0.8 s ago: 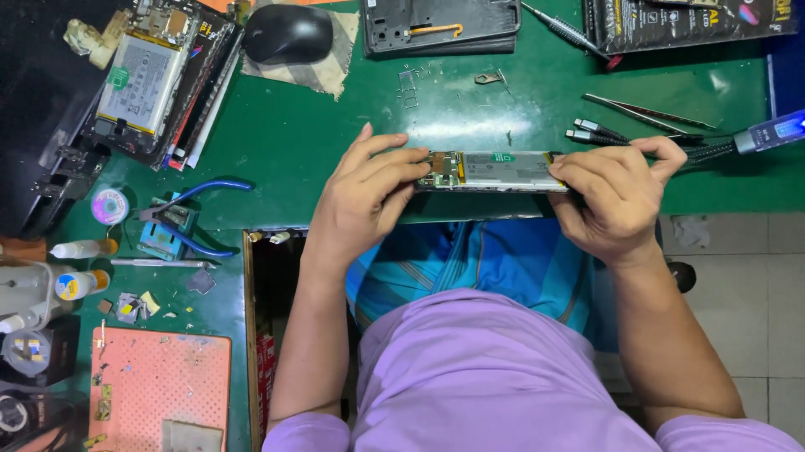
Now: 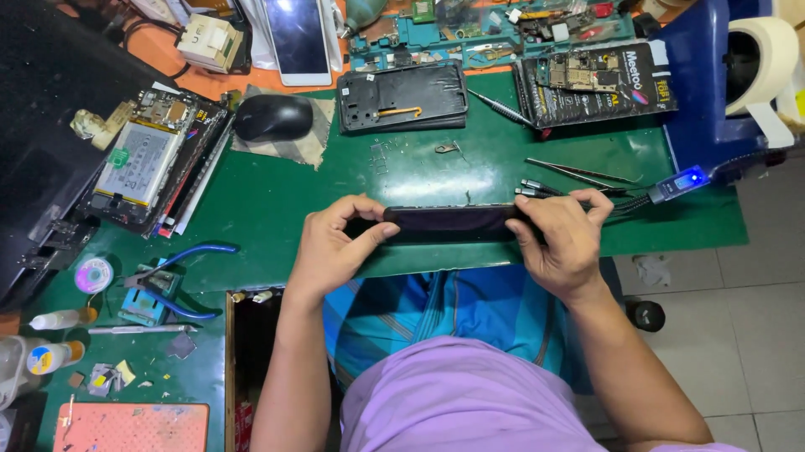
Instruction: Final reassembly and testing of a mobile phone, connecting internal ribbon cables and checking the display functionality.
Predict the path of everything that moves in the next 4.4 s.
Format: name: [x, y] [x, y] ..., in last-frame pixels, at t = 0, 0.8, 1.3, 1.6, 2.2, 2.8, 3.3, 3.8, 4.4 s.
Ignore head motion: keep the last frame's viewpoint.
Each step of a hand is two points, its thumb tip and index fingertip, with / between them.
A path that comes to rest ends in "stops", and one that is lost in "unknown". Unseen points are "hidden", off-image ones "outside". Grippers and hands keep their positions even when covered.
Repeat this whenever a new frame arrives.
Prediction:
opened smartphone with exposed battery: [452, 222] [452, 220] [445, 214] [446, 212] [445, 212] [447, 248] [449, 246] [448, 220] [453, 219]
multi-head charging cable with blue-lit USB meter: [635, 202] [635, 202] [635, 202] [635, 202] [635, 202] [621, 251] [622, 260] [614, 193] [626, 192]
left hand: [395, 229]/[385, 215] [398, 232]/[384, 205] [396, 226]/[360, 164] [397, 230]/[367, 170] [398, 234]/[381, 193] [389, 232]/[396, 243] [393, 235]/[399, 247] [392, 228]/[399, 237] [381, 228]/[399, 227]
right hand: [509, 218]/[515, 197] [511, 220]/[523, 196] [468, 258]/[474, 208] [469, 257]/[477, 208] [511, 245]/[529, 198] [483, 282]/[478, 251] [450, 277]/[451, 247] [469, 242]/[454, 232] [467, 243]/[459, 233]

